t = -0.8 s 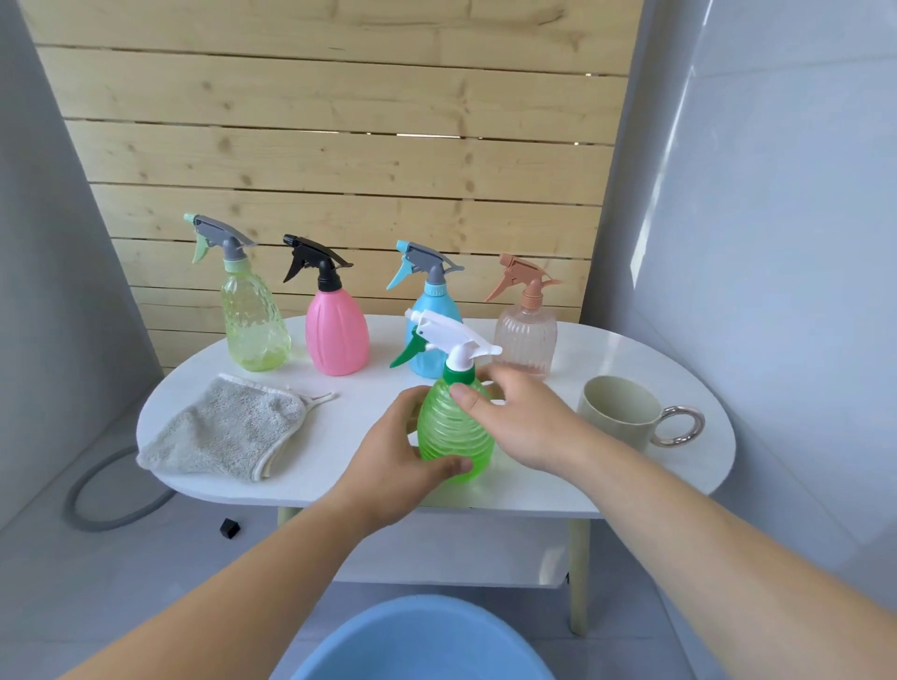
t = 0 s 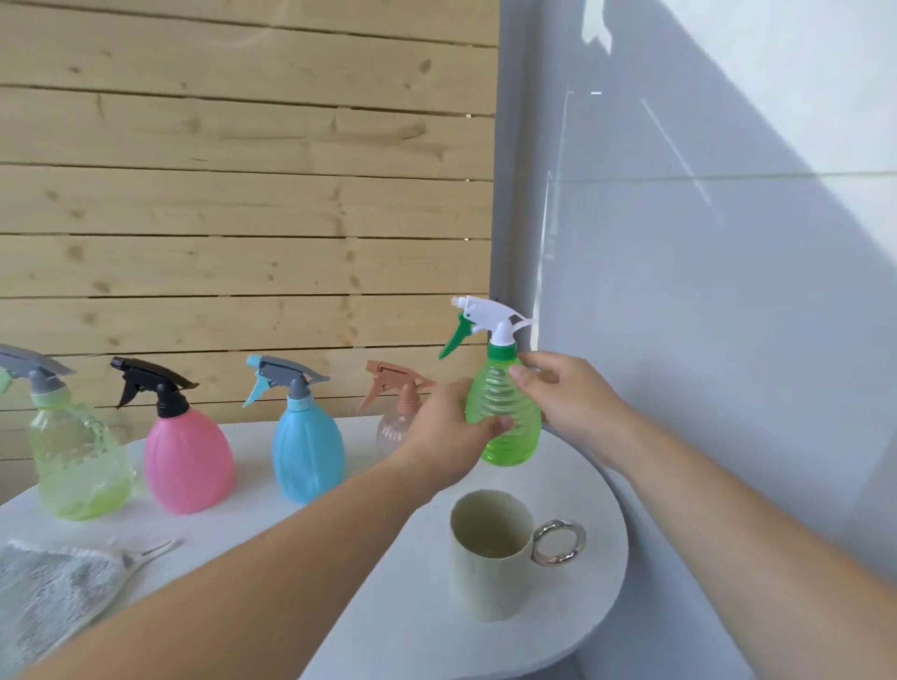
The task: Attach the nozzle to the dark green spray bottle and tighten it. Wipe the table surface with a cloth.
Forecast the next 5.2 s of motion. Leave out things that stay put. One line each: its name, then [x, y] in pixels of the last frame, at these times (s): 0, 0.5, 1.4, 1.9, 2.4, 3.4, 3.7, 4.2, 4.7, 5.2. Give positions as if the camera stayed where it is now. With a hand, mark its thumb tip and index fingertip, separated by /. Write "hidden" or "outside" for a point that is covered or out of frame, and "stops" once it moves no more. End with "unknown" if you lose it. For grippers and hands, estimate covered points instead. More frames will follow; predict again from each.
dark green spray bottle with white nozzle: [503, 405] [505, 438] stops
gray cleaning cloth: [53, 592] [53, 592] [53, 592] [53, 592] [134, 565] [394, 546] [339, 552] [519, 558] [468, 537] [460, 523]
cream mug with metal ring handle: [492, 552] [492, 552] [492, 552] [492, 552] [492, 552] [477, 561] [479, 564] [534, 493] [572, 505] [566, 497]
left hand: [506, 422]/[498, 404] [511, 461]/[488, 430] [502, 429]/[466, 418] [269, 502]/[268, 488] [80, 616]/[77, 571] [397, 600]/[383, 534] [336, 596]/[300, 547] [536, 612]/[511, 539] [498, 583]/[462, 525] [479, 557]/[446, 532]
right hand: [503, 365]/[493, 366] [509, 415]/[502, 400] [509, 410]/[506, 396] [414, 428]/[406, 442] [221, 580]/[223, 611] [469, 541]/[501, 493] [467, 566]/[489, 533] [528, 473]/[556, 478] [562, 483]/[588, 485] [559, 478]/[582, 478]

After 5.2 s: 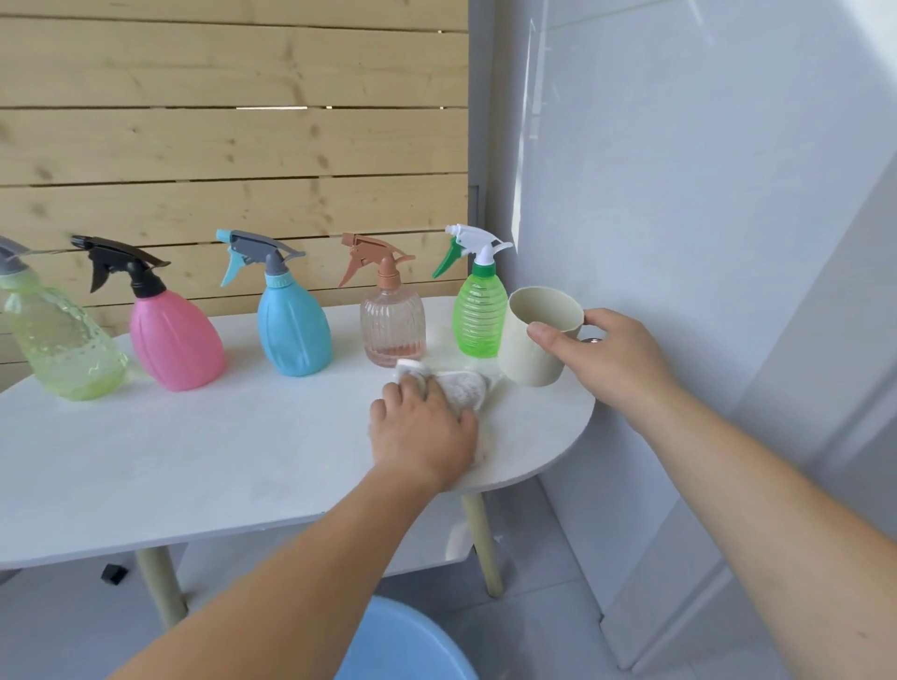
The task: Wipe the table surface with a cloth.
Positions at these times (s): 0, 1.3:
gray cleaning cloth: [446, 397] [260, 432]
cream mug with metal ring handle: [538, 335] [434, 392]
left hand: [462, 407]/[431, 393] [252, 439]/[212, 422]
right hand: [533, 325]/[555, 328] [257, 386]/[284, 427]

